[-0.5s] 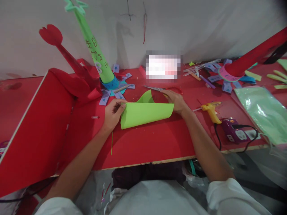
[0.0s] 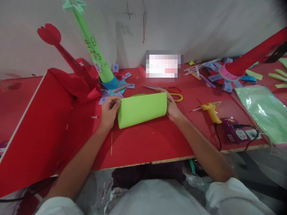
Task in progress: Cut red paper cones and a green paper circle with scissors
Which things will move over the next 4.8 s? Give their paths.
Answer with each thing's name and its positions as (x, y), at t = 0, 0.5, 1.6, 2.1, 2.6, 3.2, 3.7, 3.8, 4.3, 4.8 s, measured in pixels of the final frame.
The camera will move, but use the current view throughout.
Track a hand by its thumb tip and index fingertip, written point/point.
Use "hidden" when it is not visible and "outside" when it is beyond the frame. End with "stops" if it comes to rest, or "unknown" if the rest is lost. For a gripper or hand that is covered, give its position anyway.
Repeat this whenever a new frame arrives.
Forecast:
green paper sheet: (143, 109) (141, 112) (141, 110) (142, 110) (142, 110) (142, 110) (142, 110) (142, 110) (142, 111) (145, 116)
left hand: (122, 100)/(120, 100) (121, 102)/(122, 101) (120, 100)/(119, 99) (120, 100)/(119, 99) (120, 100)/(119, 99) (120, 100)/(119, 97) (120, 100)/(119, 100) (120, 100)/(118, 99) (121, 100)/(119, 100) (124, 107)/(125, 106)
right hand: (161, 93)/(154, 92) (169, 90)/(155, 87) (157, 97)/(155, 95) (158, 96)/(158, 93) (160, 95)/(159, 93) (161, 95)/(159, 94) (160, 95)/(159, 94) (161, 95)/(159, 95) (160, 95)/(159, 95) (158, 102)/(157, 101)

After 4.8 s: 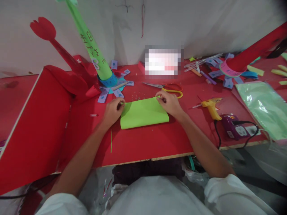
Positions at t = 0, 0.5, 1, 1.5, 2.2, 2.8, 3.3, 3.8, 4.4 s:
left hand: (123, 105)/(124, 104) (123, 105)/(124, 104) (123, 106)/(125, 104) (125, 104)/(130, 103) (137, 108)/(135, 107) (140, 118)/(136, 108) (139, 116)/(137, 108) (150, 138)/(146, 121) (155, 149)/(145, 130)
right hand: (157, 99)/(156, 98) (157, 101)/(154, 100) (156, 101)/(154, 100) (157, 101)/(155, 99) (157, 101)/(154, 98) (157, 100)/(155, 97) (149, 112)/(140, 113) (150, 111)/(140, 112) (153, 111)/(140, 111)

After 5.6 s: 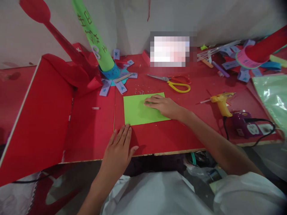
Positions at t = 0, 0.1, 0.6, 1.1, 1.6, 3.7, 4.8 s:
scissors with yellow and red handles: (170, 81) (170, 81) (170, 81) (170, 81) (170, 81) (168, 81) (188, 94)
left hand: (136, 145)/(132, 128) (129, 137)/(129, 127) (149, 130)/(148, 115) (150, 139)/(150, 122) (149, 138)/(151, 121) (126, 138)/(127, 124) (126, 138)/(128, 124)
right hand: (159, 106)/(143, 106) (159, 105)/(143, 105) (157, 106)/(142, 106) (146, 113)/(142, 111) (152, 136)/(149, 115) (174, 92)/(171, 81) (179, 108)/(186, 96)

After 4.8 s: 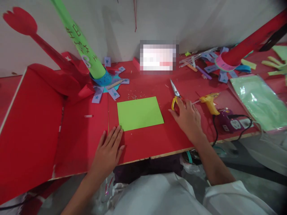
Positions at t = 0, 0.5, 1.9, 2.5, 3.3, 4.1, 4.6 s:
green paper sheet: (139, 113) (139, 113) (141, 114) (139, 104) (139, 99) stops
left hand: (122, 144)/(123, 129) (122, 142)/(124, 127) (129, 109)/(125, 102) (131, 97)/(130, 94) (140, 120)/(142, 108) (121, 78)/(123, 83) (115, 88)/(112, 95)
right hand: (171, 110)/(176, 99) (153, 120)/(147, 106) (147, 92)/(140, 90) (149, 91)/(146, 83) (141, 103)/(138, 93) stops

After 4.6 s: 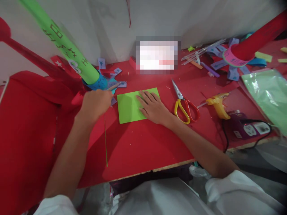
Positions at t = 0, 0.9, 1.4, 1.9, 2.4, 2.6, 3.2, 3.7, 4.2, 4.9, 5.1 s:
left hand: (110, 94)/(108, 101) (136, 115)/(138, 101) (133, 125)/(132, 109) (145, 137)/(142, 121) (136, 134)/(128, 126) (128, 135)/(127, 134) (133, 102)/(136, 98) (136, 106)/(134, 94) stops
right hand: (139, 108)/(136, 96) (139, 108)/(137, 97) (138, 110)/(136, 97) (139, 109)/(136, 97) (139, 109)/(137, 96) (139, 110)/(137, 97) (139, 110)/(137, 97) (138, 115)/(136, 97) (153, 111)/(148, 97) (148, 128)/(140, 119) (159, 126)/(152, 117)

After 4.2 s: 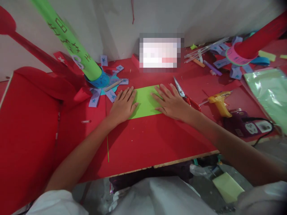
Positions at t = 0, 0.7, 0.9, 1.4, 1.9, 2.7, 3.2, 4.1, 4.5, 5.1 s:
gray pen: (113, 85) (113, 85) (113, 85) (113, 85) (113, 85) (113, 85) (113, 85) (116, 92) (137, 99) (151, 98)
left hand: (136, 103)/(136, 91) (137, 103)/(136, 91) (136, 103)/(136, 91) (150, 123)/(154, 113) (133, 134)/(136, 123) (123, 99)/(124, 103) (125, 101)/(128, 102) (109, 97)/(110, 98) (129, 103)/(128, 106) (136, 114)/(141, 107)
right hand: (155, 108)/(150, 94) (149, 125)/(141, 116) (160, 123)/(153, 114) (160, 123)/(155, 114) (160, 123)/(155, 114) (149, 111)/(155, 113) (143, 108)/(147, 110) (143, 108)/(144, 109) (142, 108)/(133, 96) (146, 101)/(141, 102)

